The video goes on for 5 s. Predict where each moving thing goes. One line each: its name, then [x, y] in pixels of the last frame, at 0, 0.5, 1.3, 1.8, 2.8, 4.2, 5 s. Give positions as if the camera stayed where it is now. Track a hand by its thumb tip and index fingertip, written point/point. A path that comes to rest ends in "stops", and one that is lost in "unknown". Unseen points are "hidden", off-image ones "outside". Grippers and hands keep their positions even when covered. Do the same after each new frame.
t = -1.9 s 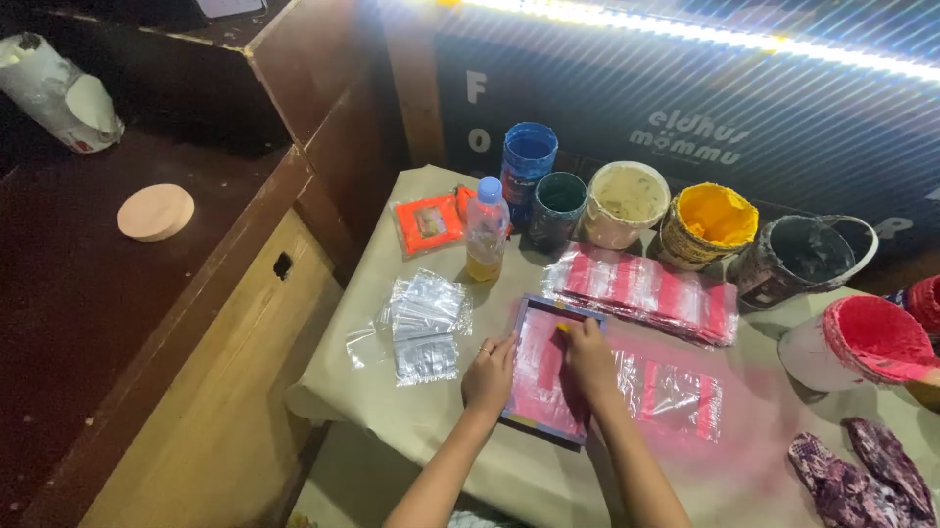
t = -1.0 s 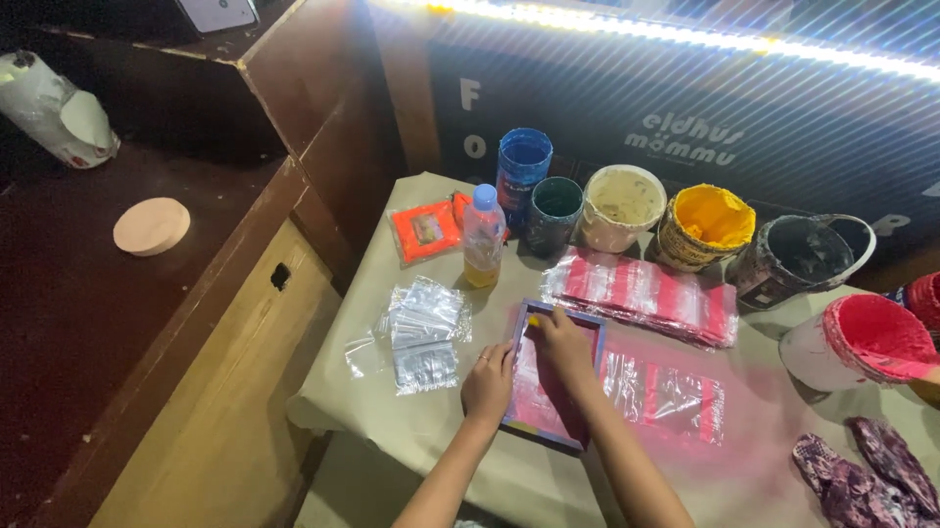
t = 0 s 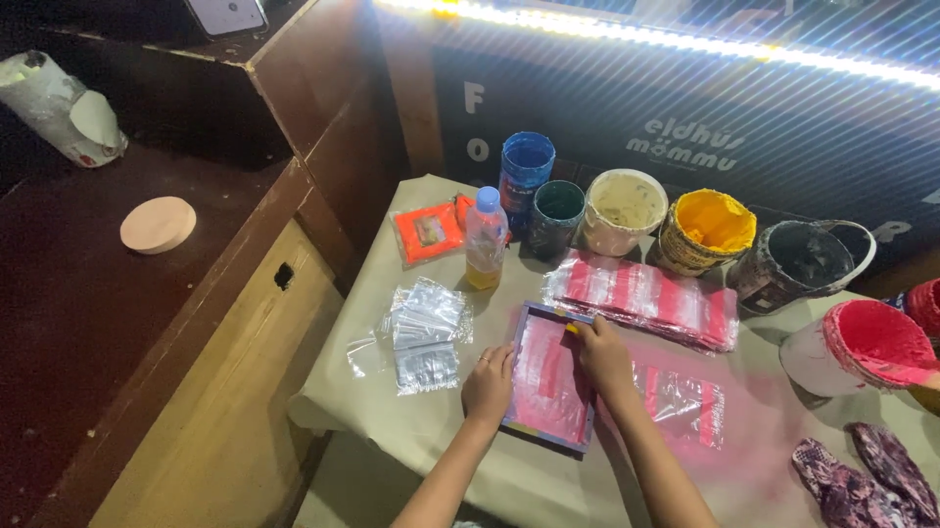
small yellow-handled squeegee: [571, 333] [545, 400] [549, 396] [568, 386] [566, 350] [536, 427] [567, 394]
left hand: [508, 357]/[512, 348] [508, 356]/[512, 346] [508, 357]/[512, 347] [509, 357]/[513, 347] [509, 383]/[519, 353] [501, 415]/[521, 346] [501, 404]/[522, 345]
right hand: [574, 336]/[576, 324] [554, 418]/[544, 393] [544, 402]/[551, 388] [570, 397]/[573, 379] [565, 353]/[568, 348] [544, 431]/[529, 417] [570, 405]/[566, 398]

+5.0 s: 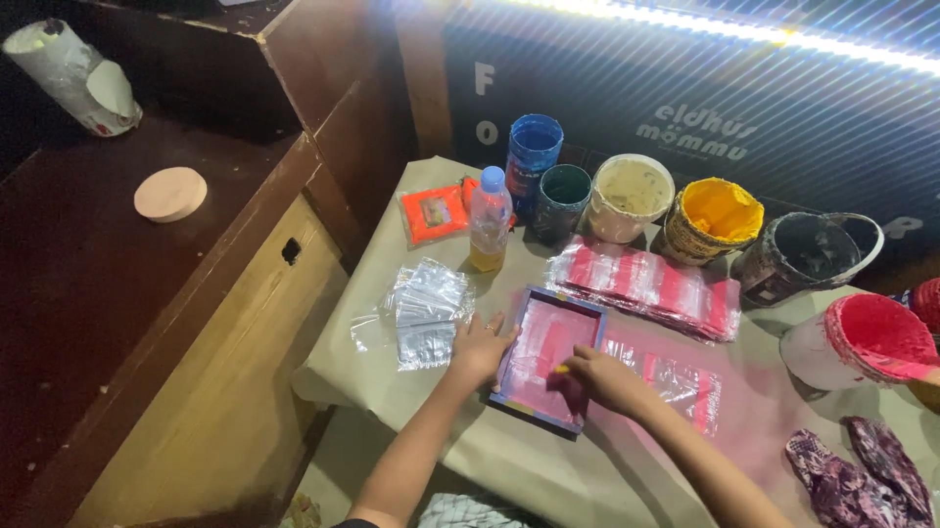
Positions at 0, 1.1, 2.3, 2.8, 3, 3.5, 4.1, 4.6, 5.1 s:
small yellow-handled squeegee: [561, 374] [548, 373] [551, 368] [554, 356] [538, 390] [542, 386] [558, 367] [556, 358] [546, 400]
left hand: [496, 381]/[519, 325] [497, 391]/[516, 324] [492, 386]/[515, 325] [490, 385]/[513, 325] [491, 388]/[513, 325] [493, 386]/[514, 326] [493, 387]/[515, 325] [494, 388]/[516, 325] [499, 353]/[519, 330]
right hand: [563, 385]/[561, 378] [546, 379]/[549, 367] [551, 376]/[555, 361] [547, 359]/[556, 357] [546, 404]/[544, 385] [543, 395]/[548, 384] [552, 372]/[562, 364] [550, 363]/[560, 356] [560, 413]/[549, 396]

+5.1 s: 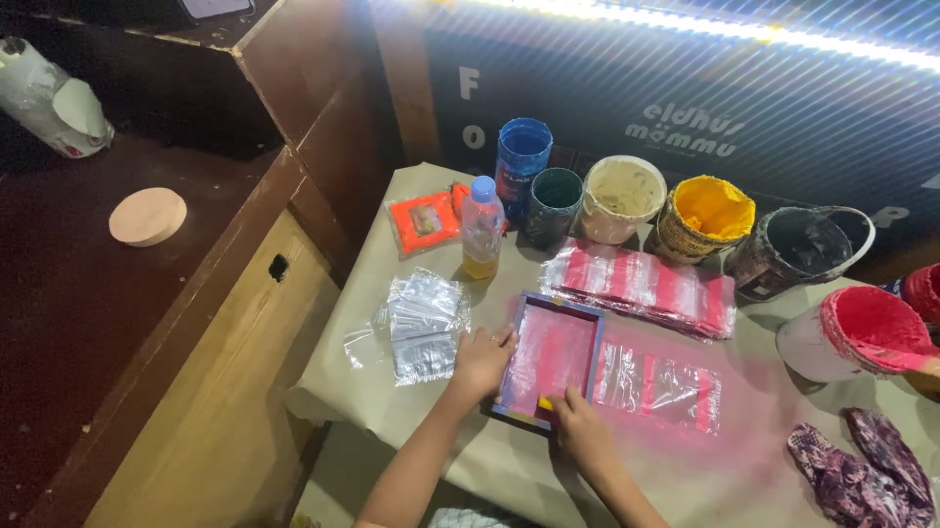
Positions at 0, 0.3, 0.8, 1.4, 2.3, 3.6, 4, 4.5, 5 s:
small yellow-handled squeegee: [546, 405] [552, 348] [531, 396] [570, 321] [561, 339] [522, 355] [526, 402] [552, 353] [542, 403]
left hand: [497, 361]/[516, 337] [495, 364]/[516, 336] [494, 397]/[512, 331] [494, 398]/[510, 330] [505, 370]/[510, 338] [505, 353]/[506, 331] stops
right hand: [561, 418]/[549, 401] [550, 355]/[550, 347] [541, 410]/[536, 388] [570, 325]/[573, 316] [560, 343]/[560, 336] [527, 375]/[518, 352] [535, 417]/[527, 405] [554, 360]/[553, 346] [549, 414]/[546, 403]

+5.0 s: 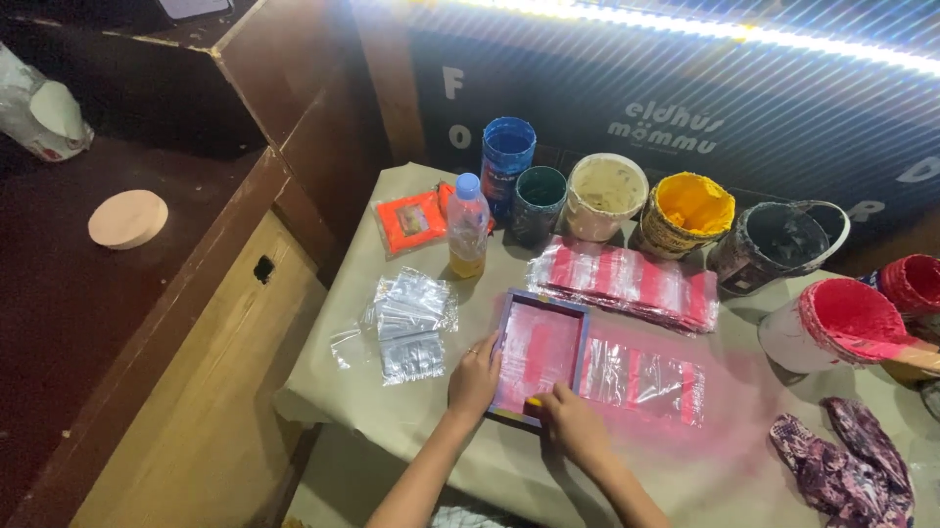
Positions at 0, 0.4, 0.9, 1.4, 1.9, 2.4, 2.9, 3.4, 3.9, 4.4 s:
small yellow-handled squeegee: [535, 403] [531, 338] [524, 401] [539, 351] [537, 394] [515, 394] [548, 357] [530, 390] [547, 336] [532, 397]
right hand: [541, 414]/[538, 403] [534, 361]/[527, 337] [537, 417]/[527, 398] [542, 364]/[536, 349] [542, 408]/[541, 399] [524, 408]/[515, 385] [554, 365]/[548, 357] [547, 418]/[530, 383] [547, 343]/[548, 332] [537, 405]/[532, 390]

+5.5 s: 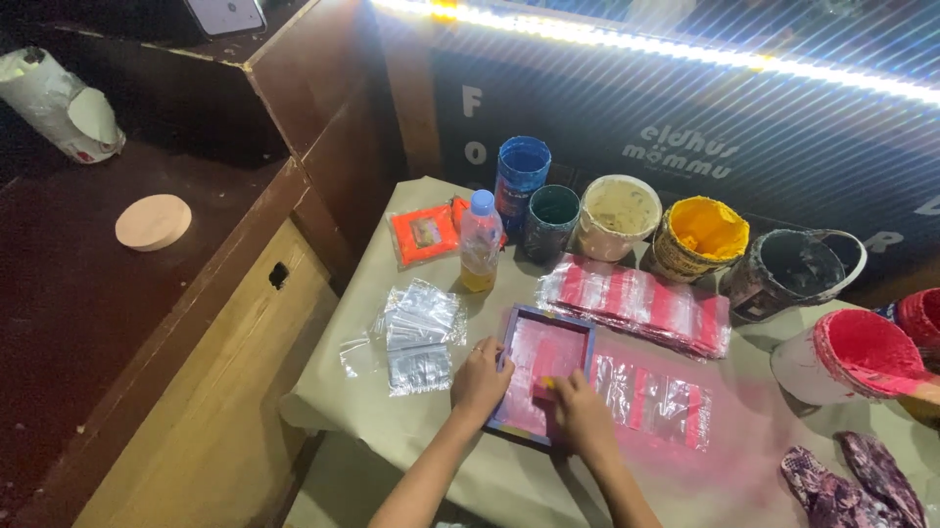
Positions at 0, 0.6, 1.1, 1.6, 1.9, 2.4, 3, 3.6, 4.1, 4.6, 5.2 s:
small yellow-handled squeegee: [545, 386] [551, 390] [569, 366] [563, 357] [559, 394] [545, 409] [570, 329] [569, 353] [564, 410] [556, 380] [548, 345]
left hand: [506, 359]/[501, 353] [496, 371]/[507, 348] [499, 361]/[506, 346] [495, 366]/[503, 360] [497, 381]/[503, 371] [499, 379]/[503, 367] [503, 367]/[506, 361] [497, 377]/[505, 364] [498, 384]/[505, 373] [498, 372]/[504, 364] [500, 372]/[505, 366]
right hand: [549, 393]/[552, 383] [559, 399]/[550, 383] [579, 371]/[574, 365] [574, 365]/[572, 355] [559, 402]/[564, 394] [543, 413]/[547, 415] [579, 328]/[575, 331] [575, 354]/[574, 352] [561, 422]/[569, 415] [556, 388]/[559, 372] [550, 350]/[552, 342]

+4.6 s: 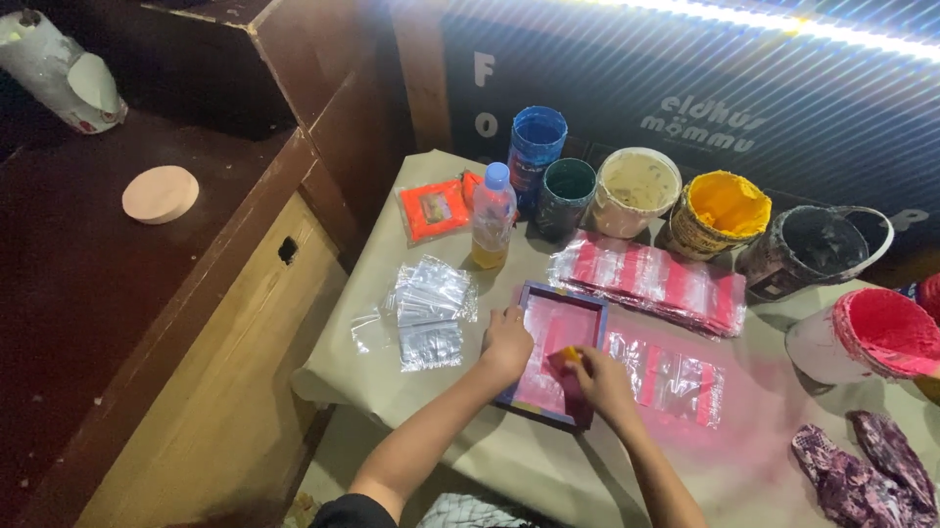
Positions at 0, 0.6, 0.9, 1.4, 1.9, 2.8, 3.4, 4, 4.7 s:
small yellow-handled squeegee: [567, 358] [560, 323] [554, 341] [568, 342] [548, 363] [549, 361] [540, 363] [554, 344] [568, 333]
left hand: [509, 350]/[515, 342] [512, 350]/[516, 344] [514, 347]/[517, 343] [510, 347]/[513, 341] [512, 342]/[513, 341] [514, 341]/[515, 328] [518, 334]/[517, 319] stops
right hand: [567, 366]/[570, 350] [562, 328]/[563, 320] [567, 348]/[565, 339] [577, 349]/[577, 344] [554, 368]/[548, 360] [558, 371]/[554, 363] [534, 370]/[545, 359] [550, 349]/[555, 349] [567, 333]/[571, 333]

